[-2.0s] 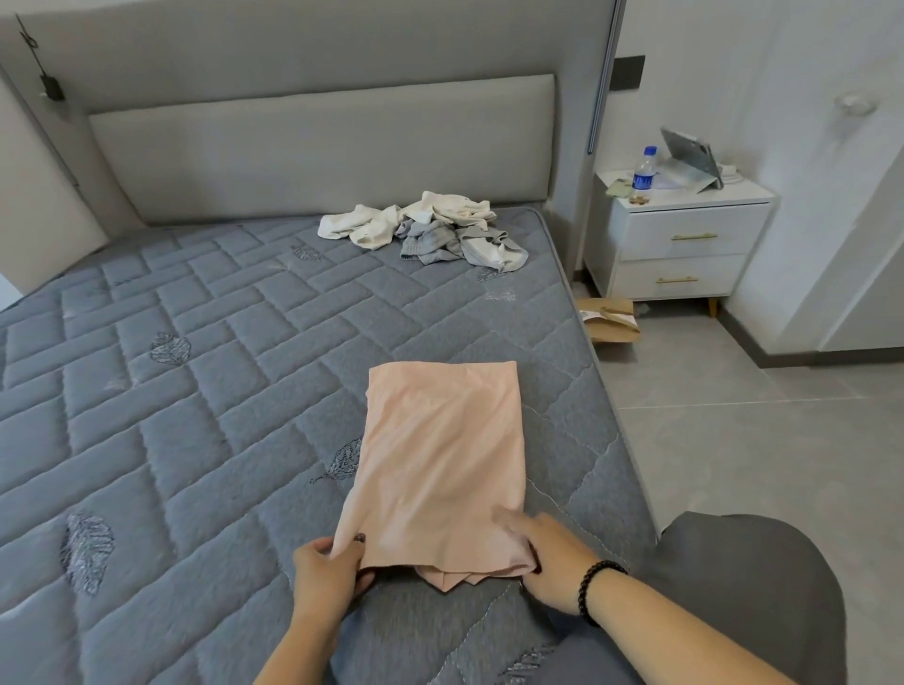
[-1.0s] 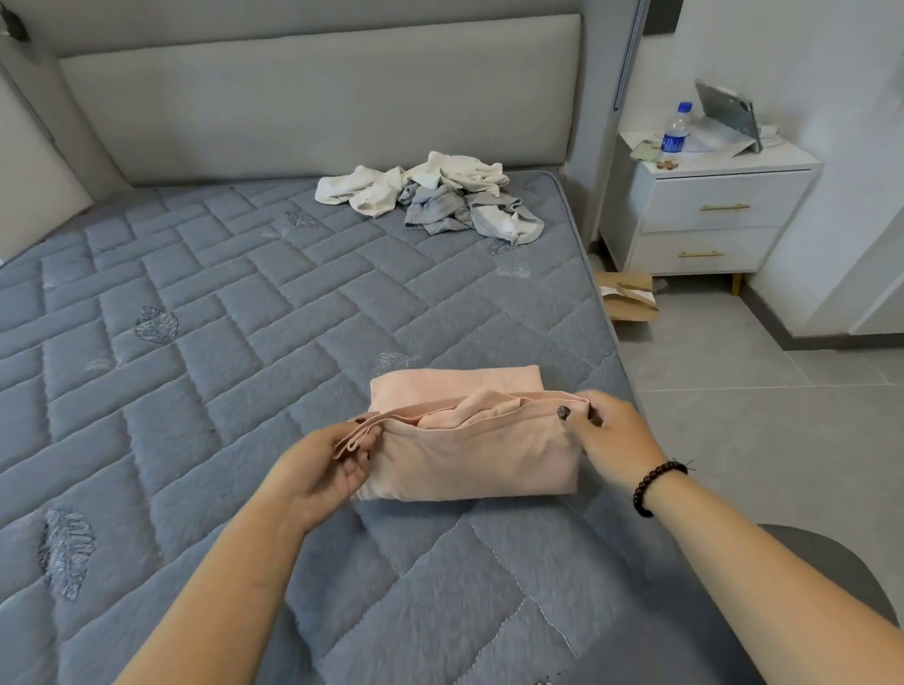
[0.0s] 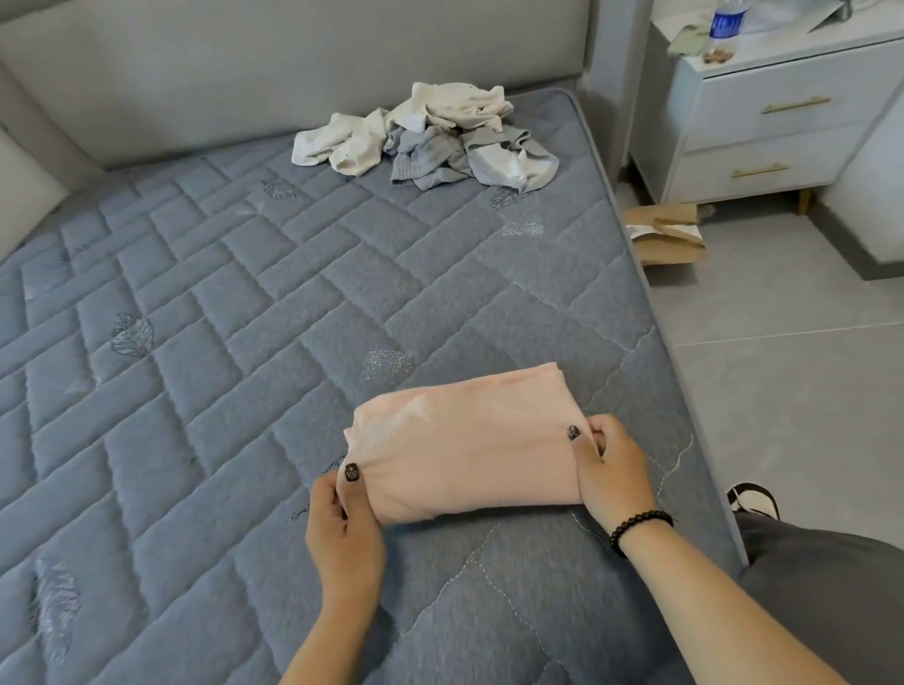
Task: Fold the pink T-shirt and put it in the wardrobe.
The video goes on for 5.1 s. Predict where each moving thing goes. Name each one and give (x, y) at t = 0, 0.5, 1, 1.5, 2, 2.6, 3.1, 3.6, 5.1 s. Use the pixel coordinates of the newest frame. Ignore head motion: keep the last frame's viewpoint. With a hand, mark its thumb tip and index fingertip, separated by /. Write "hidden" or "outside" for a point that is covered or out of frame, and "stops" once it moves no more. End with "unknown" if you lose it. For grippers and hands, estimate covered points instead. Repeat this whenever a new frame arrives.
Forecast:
pink T-shirt: (463, 445) (474, 464) (474, 451) (462, 458) (466, 465) (474, 462) (472, 462) (542, 501) outside
left hand: (345, 472)/(362, 496) (377, 445)/(376, 470) (421, 457)/(411, 416) (417, 476)/(392, 441) (374, 545)/(375, 563) (462, 493)/(453, 449) (438, 476)/(360, 463) (459, 502)/(471, 498) outside
right hand: (576, 431)/(573, 437) (558, 401)/(548, 398) (551, 430)/(527, 384) (483, 474)/(488, 422) (578, 482)/(585, 478) (505, 482)/(487, 437) (530, 446)/(550, 401) (639, 452)/(655, 462) outside

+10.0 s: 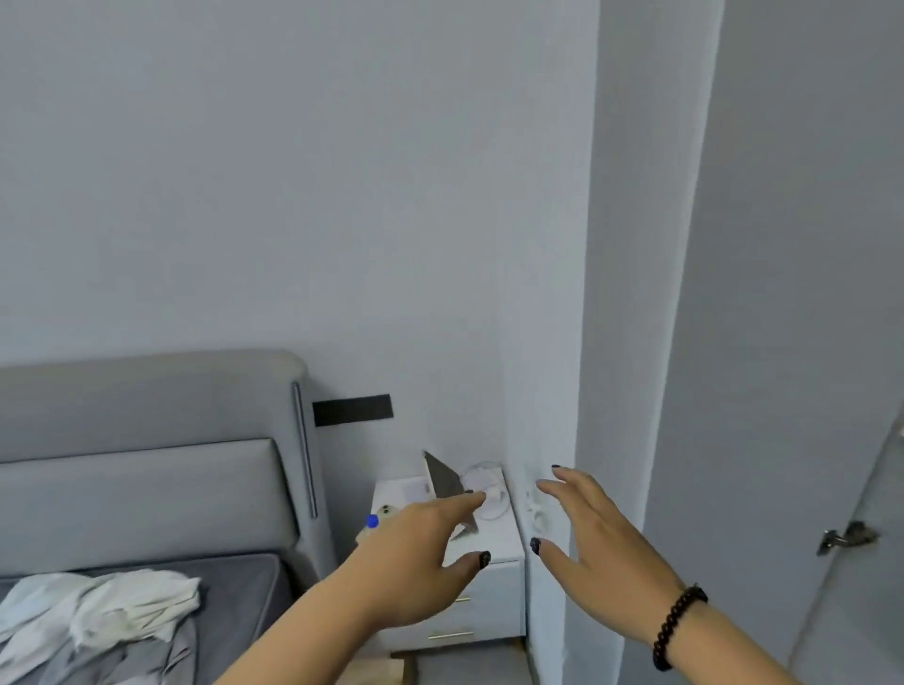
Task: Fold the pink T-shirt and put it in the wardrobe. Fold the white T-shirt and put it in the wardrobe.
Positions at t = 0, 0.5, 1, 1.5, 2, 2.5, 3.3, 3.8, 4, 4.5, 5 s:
white T-shirt: (96, 610) (96, 610) (96, 610) (96, 610) (96, 610) (98, 565) (207, 483) (307, 543) (307, 560) outside hidden
left hand: (488, 545)/(490, 479) (316, 581)/(326, 538) (210, 553)/(222, 533) (177, 563)/(186, 553) (173, 602)/(174, 574) (148, 529)/(149, 530) (134, 364)/(142, 374) (272, 403)/(285, 391) (290, 509)/(296, 492) outside outside
right hand: (532, 526)/(534, 468) (374, 546)/(378, 509) (265, 520)/(266, 505) (214, 536)/(217, 532) (212, 566)/(218, 562) (198, 548)/(205, 545) (182, 494)/(224, 455) (326, 451)/(333, 468) (349, 459)/(357, 477) (306, 678)/outside outside

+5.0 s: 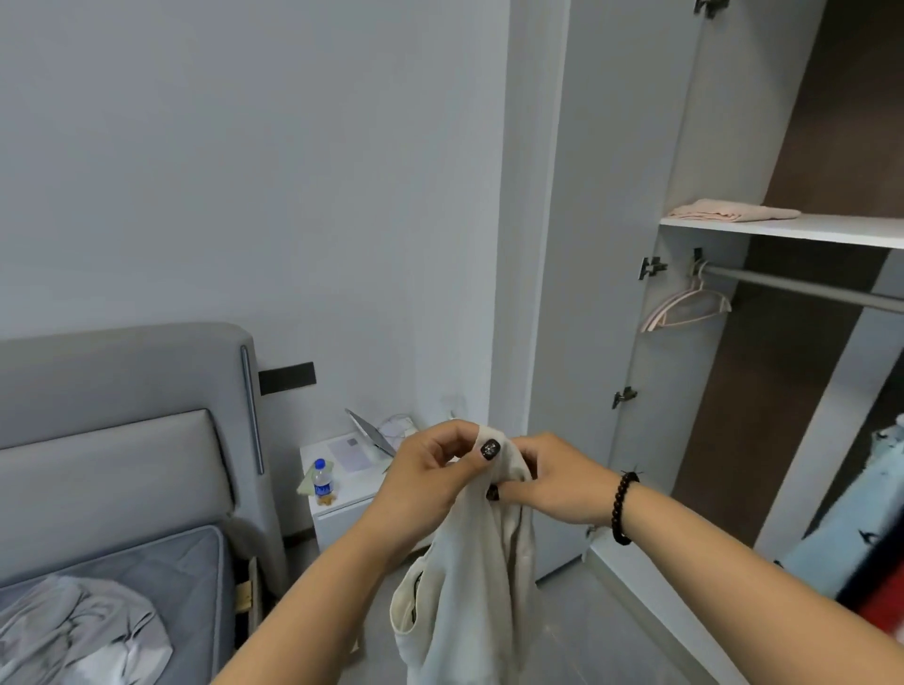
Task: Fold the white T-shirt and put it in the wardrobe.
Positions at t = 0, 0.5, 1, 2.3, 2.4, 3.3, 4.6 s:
white T-shirt: (473, 579) (646, 678) outside (518, 673) (529, 670) outside outside
left hand: (488, 444)/(500, 447) outside/(575, 670) (493, 643)/(501, 628) (358, 560)/(363, 556) (364, 548)/(336, 571) (318, 539)/(308, 577) unknown
right hand: (491, 490)/(494, 488) (642, 500)/(630, 505) (737, 497)/(738, 509) (632, 433)/(633, 438) (634, 429)/(628, 436) (654, 471)/(635, 484) outside

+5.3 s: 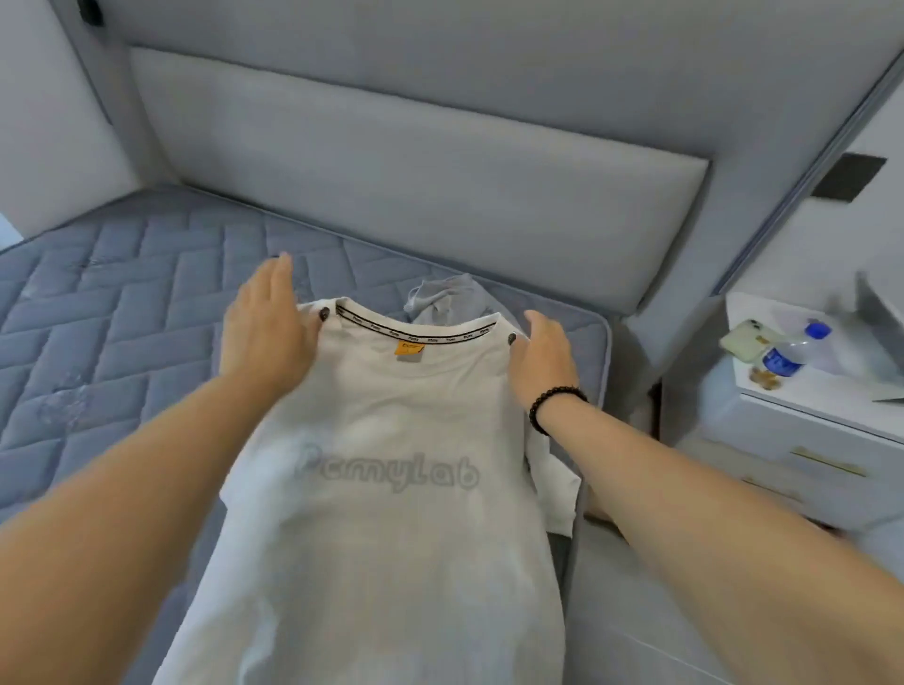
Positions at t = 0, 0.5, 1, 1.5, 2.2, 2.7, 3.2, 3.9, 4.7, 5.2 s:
white T-shirt: (388, 516) (371, 576) (368, 615) outside outside outside outside outside outside outside
left hand: (319, 307)/(283, 258) outside/(283, 663) outside/(290, 662) outside outside outside outside outside outside outside
right hand: (516, 334)/(523, 313) outside/(394, 637) outside/(386, 671) outside outside outside outside outside outside outside

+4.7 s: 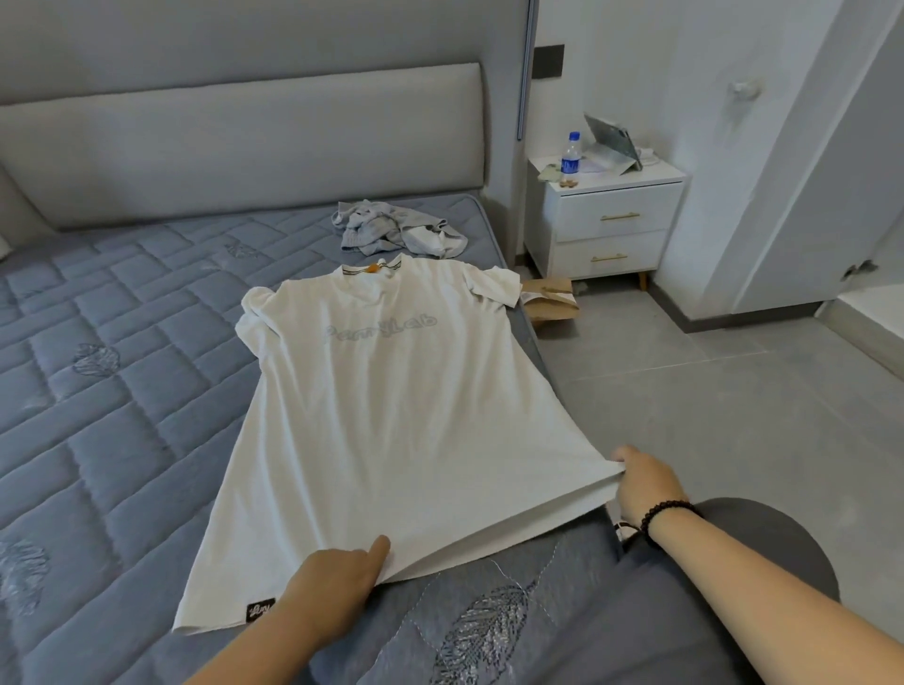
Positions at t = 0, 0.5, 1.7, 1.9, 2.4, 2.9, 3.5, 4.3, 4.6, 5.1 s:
white T-shirt: (395, 424) (404, 425) (399, 361) (398, 353) (394, 360) (395, 358) (391, 365) (394, 361) (401, 356) (402, 366)
left hand: (358, 576)/(375, 545) (414, 587)/(408, 557) (476, 377)/(464, 351) (474, 379)/(463, 352) (475, 379)/(463, 353) (474, 379)/(463, 353) (474, 380)/(463, 354) (476, 376)/(464, 350) (462, 352)/(434, 324) (432, 341)/(412, 328)
right hand: (638, 480)/(612, 472) (637, 546)/(620, 496) (511, 286)/(522, 288) (535, 242)/(535, 239) (519, 297)/(518, 296) (549, 288)/(546, 293) (522, 320)/(518, 334) (483, 325)/(475, 312) (480, 331)/(468, 319) (481, 330)/(475, 330)

